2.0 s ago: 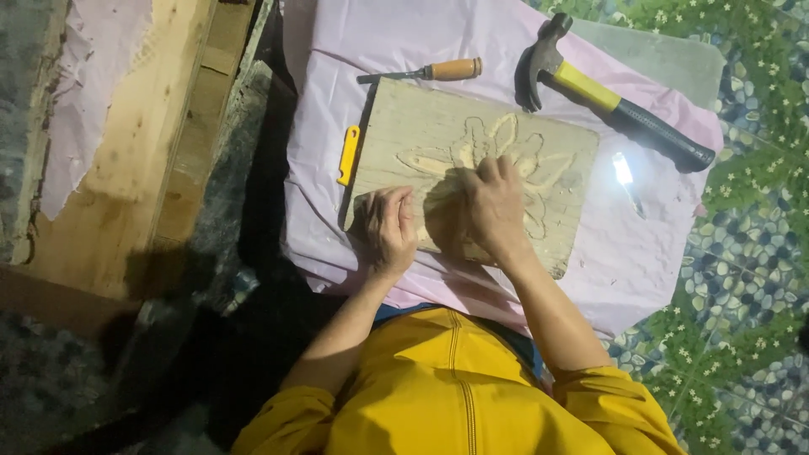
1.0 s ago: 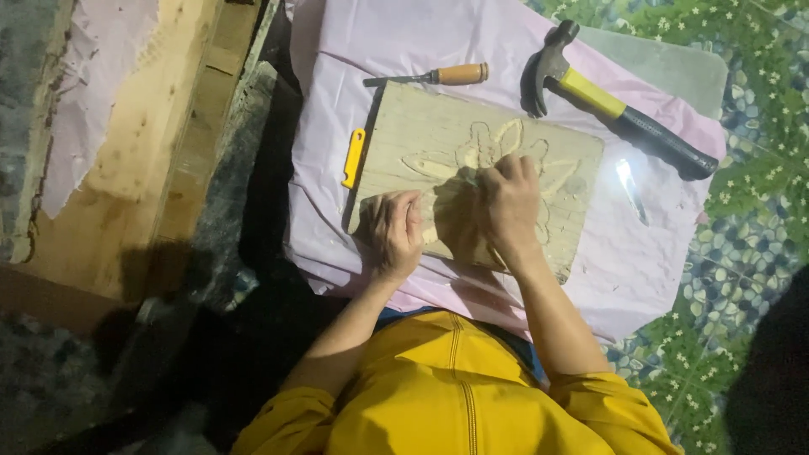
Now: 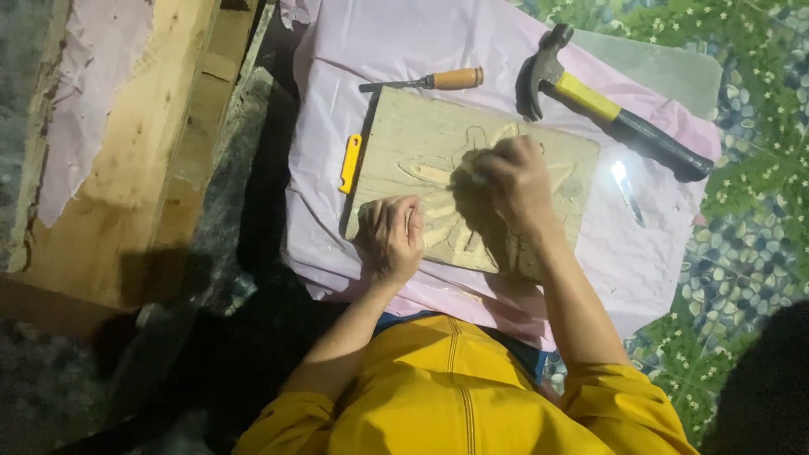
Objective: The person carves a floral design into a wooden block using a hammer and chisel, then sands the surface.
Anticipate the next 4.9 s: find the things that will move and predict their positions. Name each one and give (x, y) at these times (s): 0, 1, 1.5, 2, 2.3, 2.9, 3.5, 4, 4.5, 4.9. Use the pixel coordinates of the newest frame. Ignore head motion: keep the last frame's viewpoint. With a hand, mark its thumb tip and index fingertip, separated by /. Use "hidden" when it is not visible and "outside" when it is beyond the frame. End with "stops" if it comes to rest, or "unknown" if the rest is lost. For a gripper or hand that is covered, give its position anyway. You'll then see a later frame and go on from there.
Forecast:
folded blue-grey sandpaper: (470, 169) hidden hidden hidden (512, 188) (504, 185) (502, 177) hidden hidden hidden
right hand: (483, 159)/(481, 166) (448, 162)/(452, 162) (452, 154)/(459, 154) (491, 166)/(485, 154) (524, 195)/(518, 190) (507, 170)/(507, 180) (496, 168)/(503, 170) (505, 134)/(511, 137) (500, 129)/(503, 132) (500, 164)/(508, 160)

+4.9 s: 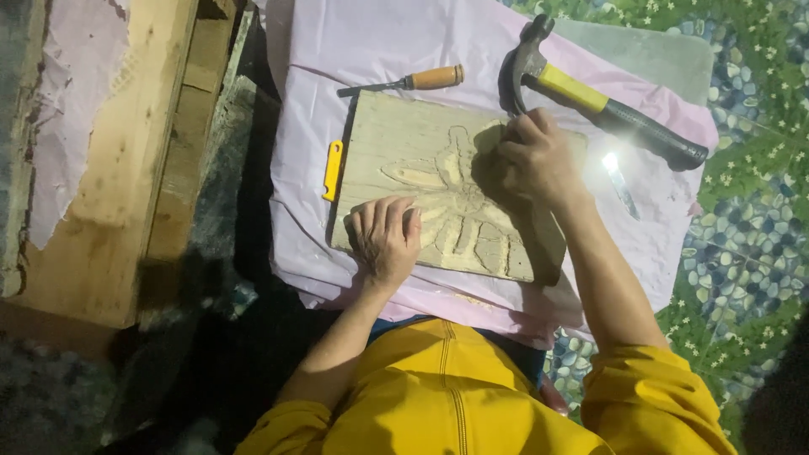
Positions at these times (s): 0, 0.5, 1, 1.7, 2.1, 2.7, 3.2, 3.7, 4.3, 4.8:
folded blue-grey sandpaper: hidden (527, 118) (527, 181) (541, 143) hidden hidden hidden hidden (539, 169) hidden
right hand: (494, 161)/(502, 157) (517, 114)/(522, 119) (528, 169)/(524, 175) (528, 161)/(529, 157) (525, 170)/(521, 171) (522, 153)/(526, 152) (554, 169)/(556, 163) (551, 165)/(553, 165) (548, 173)/(548, 173) (554, 189)/(552, 193)

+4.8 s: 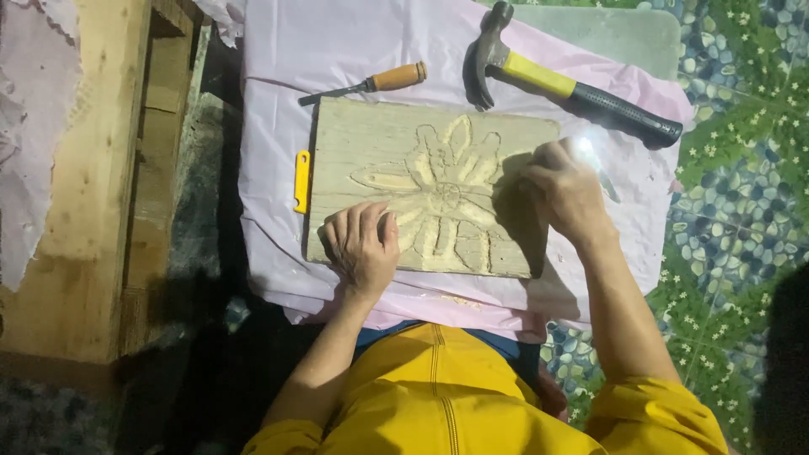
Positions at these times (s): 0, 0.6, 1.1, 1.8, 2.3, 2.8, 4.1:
folded blue-grey sandpaper: hidden hidden hidden hidden (545, 180) (498, 231) (486, 194)
left hand: (392, 208)/(387, 202) (392, 209)/(387, 202) (393, 207)/(387, 201) (392, 206)/(387, 200) (392, 206)/(388, 200) (459, 236)/(448, 210) (447, 226)/(442, 213)
right hand: (533, 175)/(531, 179) (567, 140)/(560, 146) (530, 167)/(526, 174) (539, 163)/(538, 165) (545, 185)/(537, 172) (491, 233)/(493, 217) (497, 196)/(489, 190)

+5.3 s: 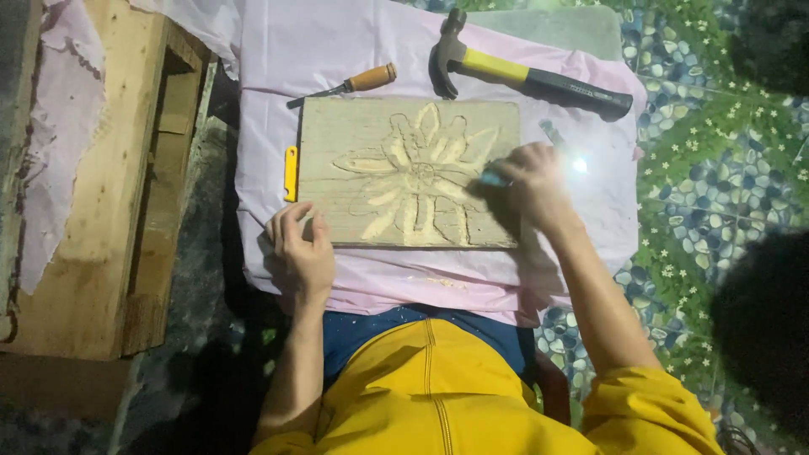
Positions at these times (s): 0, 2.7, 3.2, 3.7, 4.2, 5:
folded blue-grey sandpaper: (493, 179) (436, 238) (435, 238) (441, 233) (461, 233) (460, 234)
right hand: (532, 161)/(516, 160) (434, 242)/(428, 235) (435, 239)/(427, 231) (442, 241)/(431, 229) (465, 238)/(450, 228) (469, 241)/(451, 228)

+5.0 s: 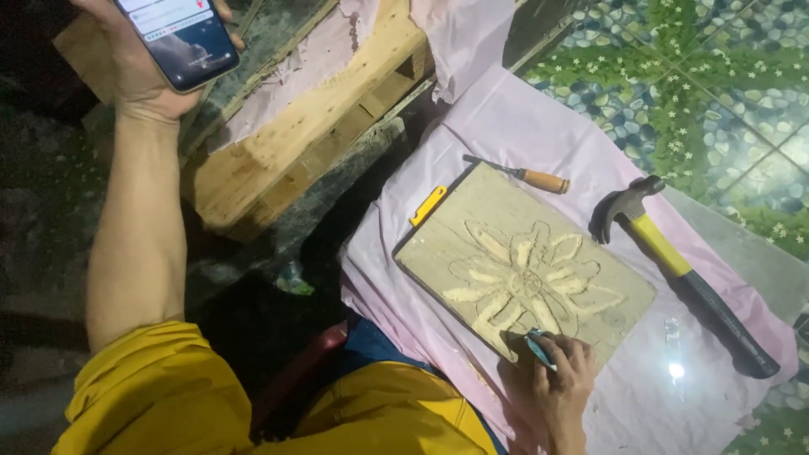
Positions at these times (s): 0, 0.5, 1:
black smartphone: (180, 32) (235, 268) hidden
left hand: (88, 14)/outside (196, 221)/(241, 210) (318, 324)/(324, 317)
right hand: (541, 360)/(535, 338) (517, 356)/(528, 331) (535, 340)/(528, 324)

